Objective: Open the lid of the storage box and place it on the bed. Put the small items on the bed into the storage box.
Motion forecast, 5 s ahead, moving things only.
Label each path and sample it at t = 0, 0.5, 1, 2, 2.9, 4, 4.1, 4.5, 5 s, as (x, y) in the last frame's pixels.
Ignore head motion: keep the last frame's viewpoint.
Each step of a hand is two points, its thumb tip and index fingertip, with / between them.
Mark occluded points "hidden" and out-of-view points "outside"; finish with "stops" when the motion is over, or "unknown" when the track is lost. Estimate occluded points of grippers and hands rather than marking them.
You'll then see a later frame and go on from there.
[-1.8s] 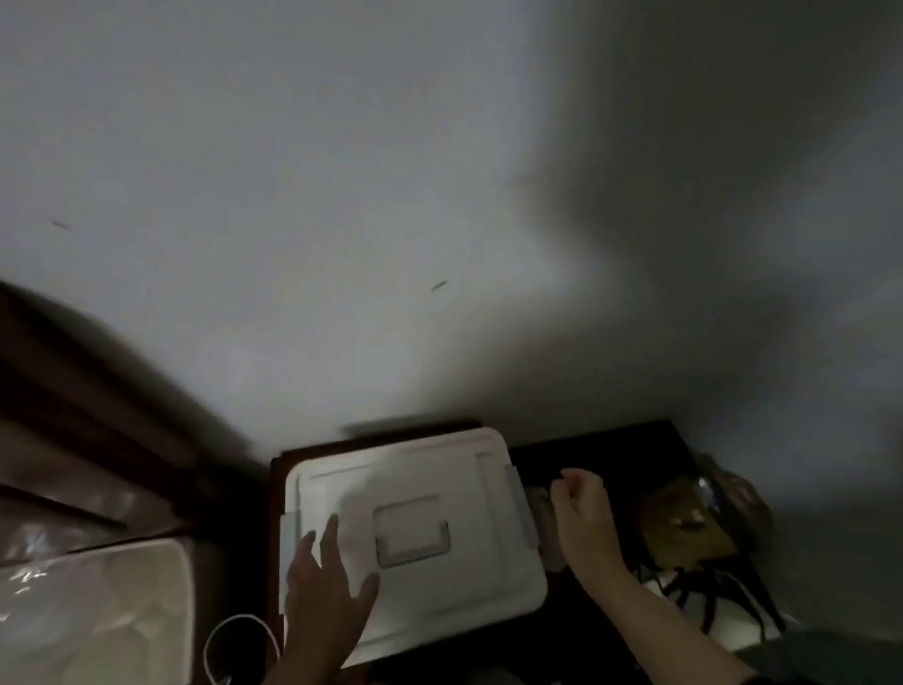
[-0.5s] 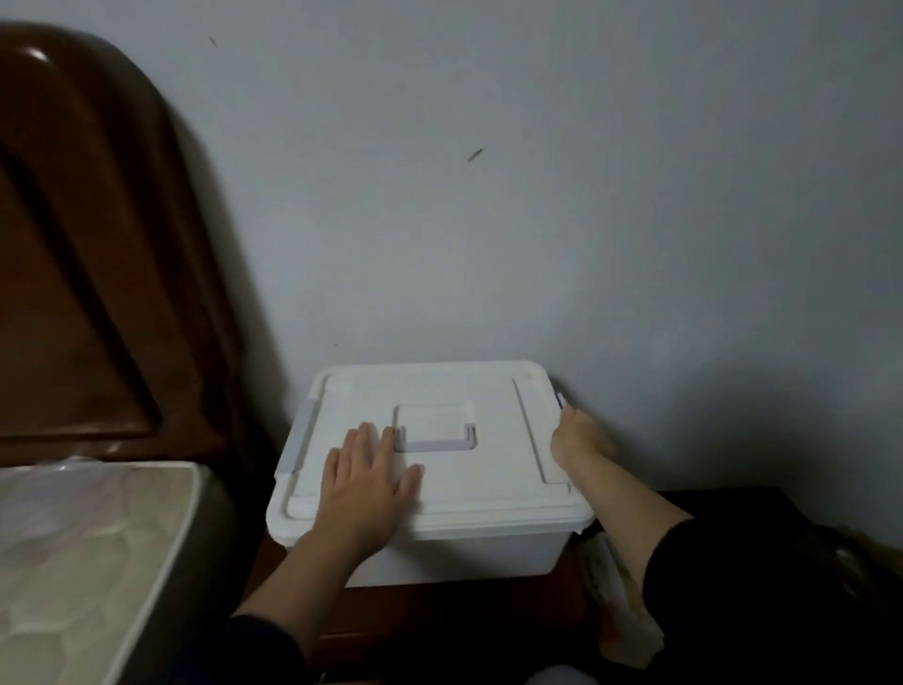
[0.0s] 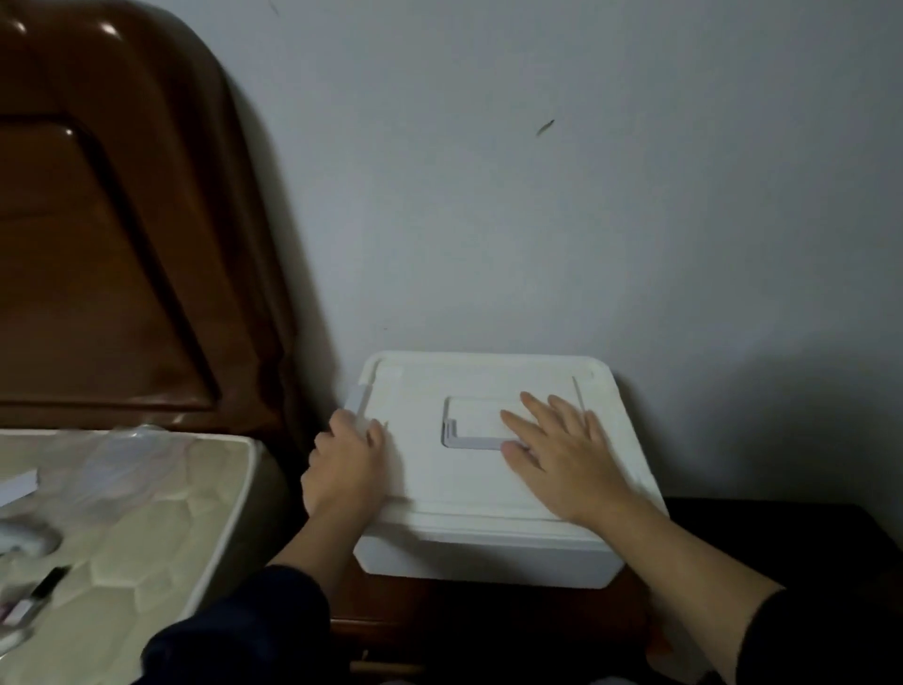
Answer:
white storage box lid: (494, 445) (494, 445) (494, 445) (493, 442) (219, 284) outside outside outside outside
left hand: (372, 425)/(348, 430) (345, 416)/(341, 437) (373, 419)/(351, 423) (400, 419)/(364, 404) outside unknown
right hand: (509, 444)/(506, 409) (518, 436)/(507, 410) (517, 440)/(506, 415) (587, 422)/(610, 441) (300, 251)/(399, 227) outside outside outside outside

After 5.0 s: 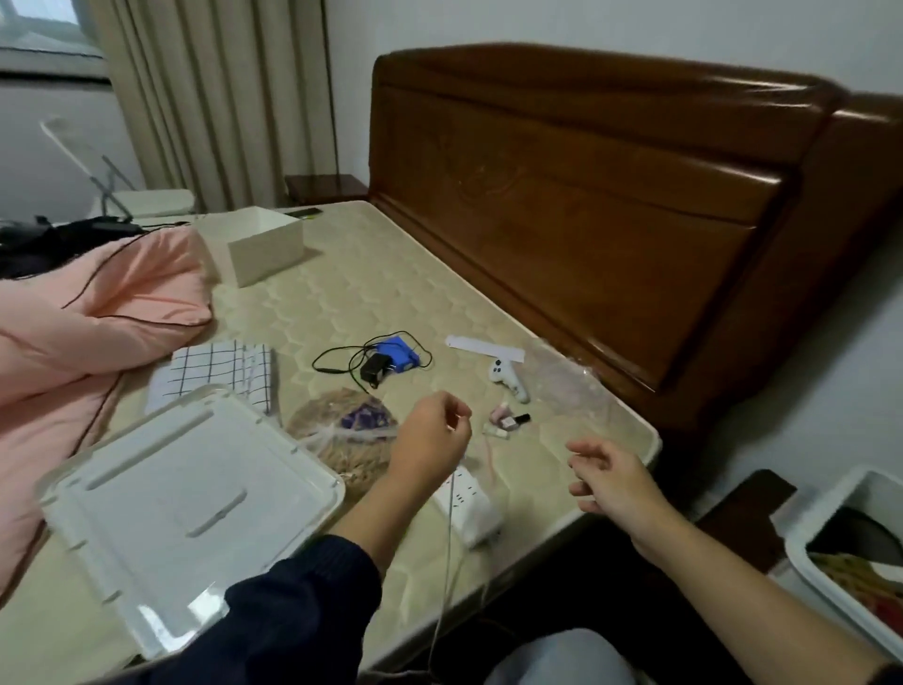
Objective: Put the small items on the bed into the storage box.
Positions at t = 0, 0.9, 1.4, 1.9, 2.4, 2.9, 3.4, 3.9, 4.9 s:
nail polish bottle with black cap: (515, 421) (523, 431) (546, 444) (574, 461) (596, 460) (767, 459) outside outside outside
clear nail polish bottle with white cap: (495, 431) hidden hidden hidden hidden (620, 468) outside outside outside
left hand: (463, 418)/(468, 416) (506, 436)/(505, 420) (540, 451)/(537, 447) (560, 472)/(560, 466) (531, 503)/(538, 481) (623, 466)/(619, 459) outside outside outside
right hand: (575, 457)/(567, 447) (599, 506)/(596, 484) (602, 485)/(603, 470) (566, 458)/(564, 462) (601, 455)/(594, 458) (790, 443)/(771, 444) outside outside outside

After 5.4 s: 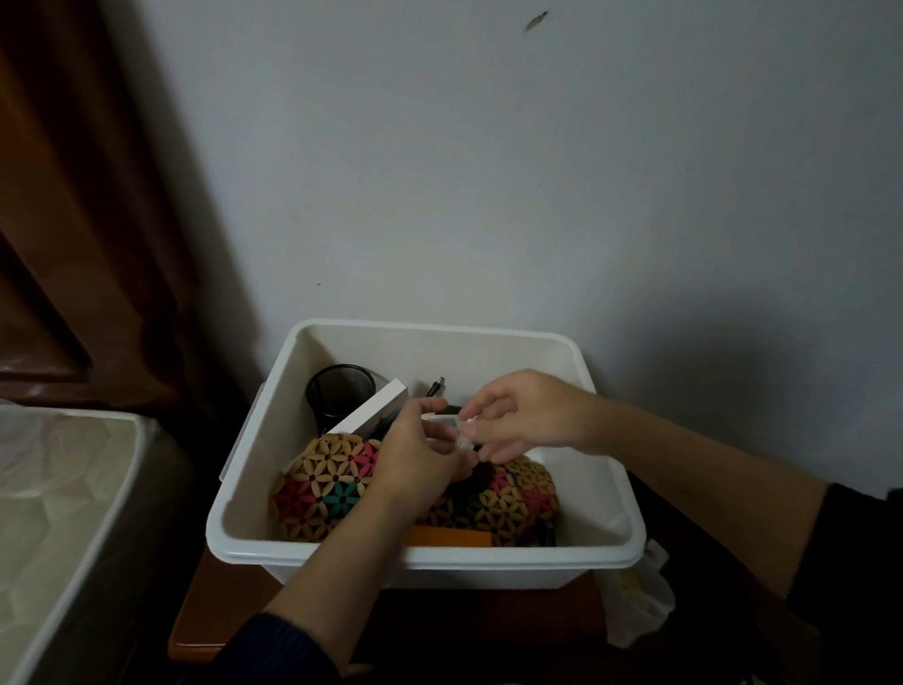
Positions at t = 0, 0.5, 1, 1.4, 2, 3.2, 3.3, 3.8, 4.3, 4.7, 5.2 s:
clear nail polish bottle with white cap: (464, 439) (526, 412) (518, 418) (520, 420) (538, 424) stops
pink nail polish bottle with white cap: hidden hidden hidden hidden hidden hidden hidden outside (255, 486) (589, 415) (545, 412)
pink nail polish bottle with white cap: hidden hidden hidden hidden hidden hidden hidden outside (195, 480) (464, 449) (480, 416)
left hand: (477, 454)/(450, 400) (474, 467)/(475, 435) (469, 470)/(476, 445) (469, 473)/(477, 451) (355, 387)/(351, 444) outside outside outside (197, 489)/(212, 480) (464, 447)/(465, 440) (479, 420)/(482, 410)
right hand: (461, 430)/(462, 425) (547, 413)/(537, 399) (537, 408)/(533, 408) (543, 406)/(535, 407) (517, 313)/(509, 308) outside outside outside (264, 442)/(262, 433) (596, 391)/(595, 402) (539, 422)/(539, 409)

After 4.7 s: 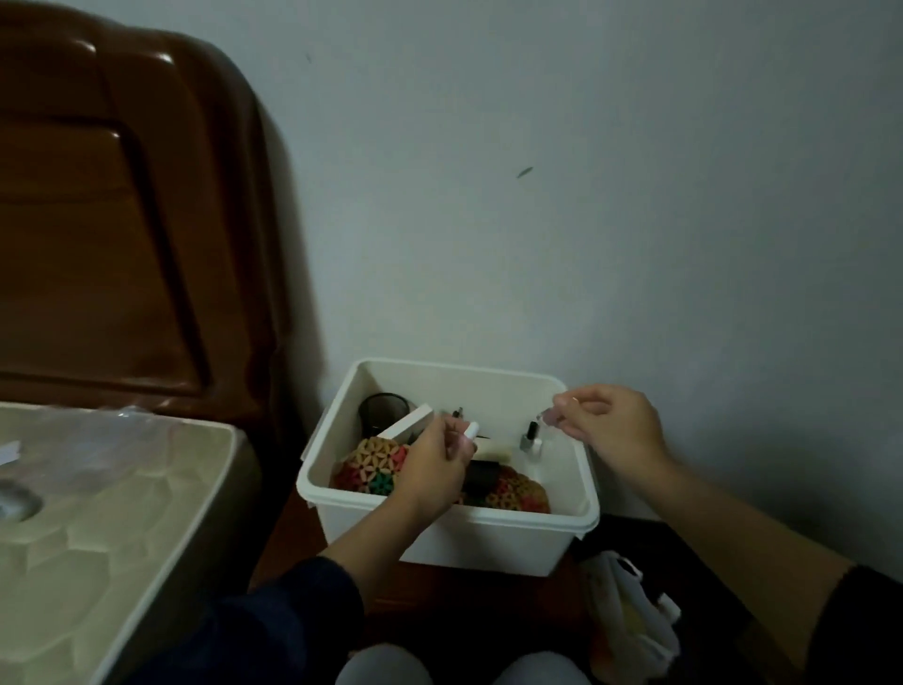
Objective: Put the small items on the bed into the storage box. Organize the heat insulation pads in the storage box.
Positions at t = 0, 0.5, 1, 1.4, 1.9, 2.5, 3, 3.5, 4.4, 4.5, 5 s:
pink nail polish bottle with white cap: (552, 415) (536, 430) (528, 450) (523, 450) (531, 454) (531, 454) (531, 454) (531, 454) (531, 454) (531, 454) hidden
pink nail polish bottle with white cap: (468, 435) (484, 423) (481, 435) (476, 434) (474, 431) (514, 420) (520, 440) (517, 438) (511, 442) (511, 442) hidden
stack of flower-patterned heat pads: (372, 470) (372, 470) (372, 470) (372, 470) (372, 470) (372, 470) (372, 470) (372, 470) (379, 464) (378, 462) (427, 413)
left hand: (469, 436)/(471, 433) (484, 429)/(487, 422) (481, 438)/(481, 432) (478, 436)/(477, 430) (472, 433)/(463, 412) (471, 461)/(479, 442) (473, 467)/(476, 440) (469, 468)/(476, 443) (337, 456)/(345, 439) (337, 454)/(345, 438) (390, 415)/(372, 393)
right hand: (558, 401)/(558, 409) (532, 439)/(534, 430) (535, 457)/(531, 437) (538, 447)/(533, 438) (488, 412)/(488, 413) (518, 415)/(517, 409) (528, 451)/(529, 432) (536, 451)/(529, 431) (390, 474)/(406, 462) (389, 472)/(403, 461) (458, 417)/(459, 404)

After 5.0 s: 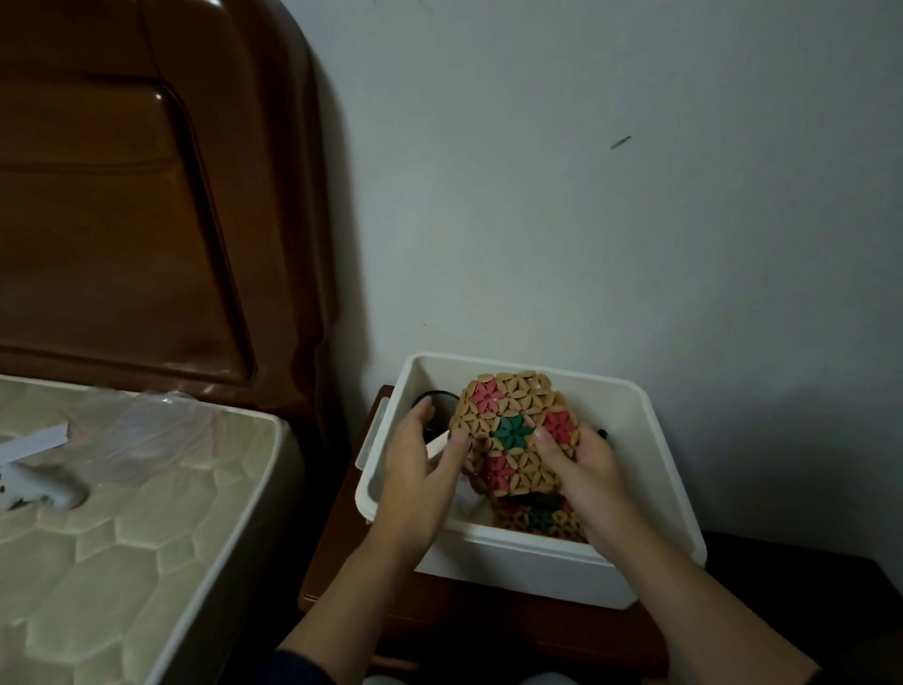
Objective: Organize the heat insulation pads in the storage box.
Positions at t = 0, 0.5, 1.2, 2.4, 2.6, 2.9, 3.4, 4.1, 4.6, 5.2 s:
stack of flower-patterned heat pads: (512, 432) (518, 444) (519, 449) (513, 447) (509, 449) (500, 444) (516, 441) (512, 440) stops
left hand: (464, 428)/(438, 399) (472, 421)/(480, 423) (498, 445)/(490, 417) (458, 444)/(484, 422) (477, 443)/(476, 425) (481, 443)/(470, 418) (484, 440)/(469, 423) (479, 439)/(472, 412) (472, 439)/(474, 414) (467, 434)/(457, 389)
right hand: (535, 431)/(533, 414) (543, 437)/(545, 413) (530, 443)/(560, 397) (535, 445)/(554, 408) (533, 445)/(552, 411) (530, 439)/(544, 420) (549, 438)/(549, 426) (547, 437)/(543, 425) (542, 434)/(551, 413) (539, 436)/(552, 399)

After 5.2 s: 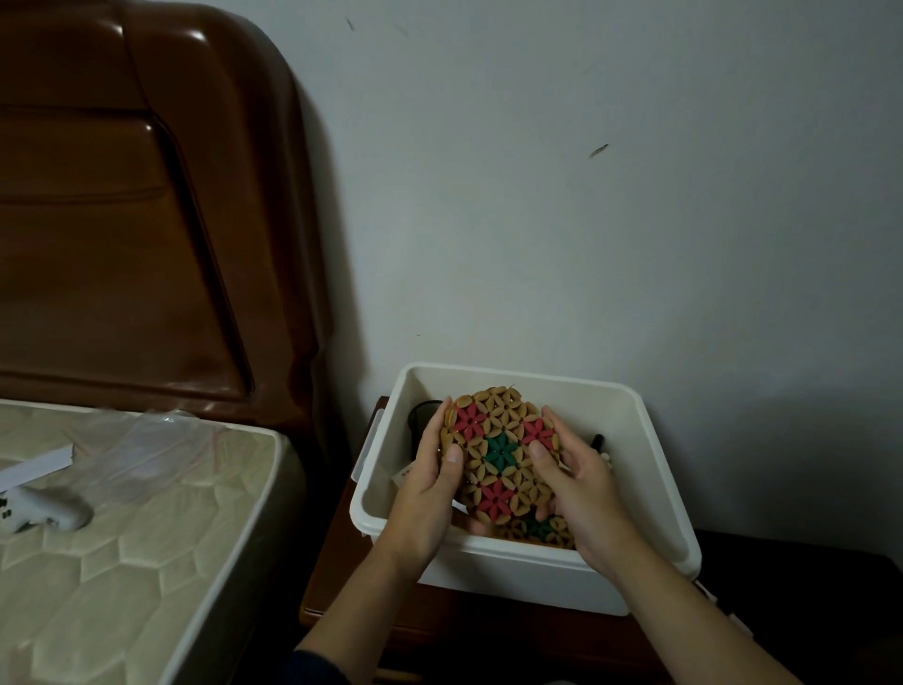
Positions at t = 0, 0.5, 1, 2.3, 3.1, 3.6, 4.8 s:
stack of flower-patterned heat pads: (499, 452) (499, 451) (502, 453) (471, 427) (471, 427) (474, 428) (473, 465)
single flower-patterned heat pad: (538, 530) (538, 530) (538, 530) (529, 521) (583, 478) (536, 455) (520, 468)
left hand: (458, 443)/(447, 399) (463, 441)/(456, 407) (465, 440)/(472, 418) (456, 430)/(444, 409) (457, 431)/(446, 412) (476, 452)/(472, 428) (497, 463)/(489, 434)
right hand: (530, 443)/(543, 405) (531, 447)/(532, 420) (527, 451)/(532, 422) (536, 526)/(555, 505) (607, 447)/(600, 441) (582, 429)/(564, 420) (544, 411)/(555, 409)

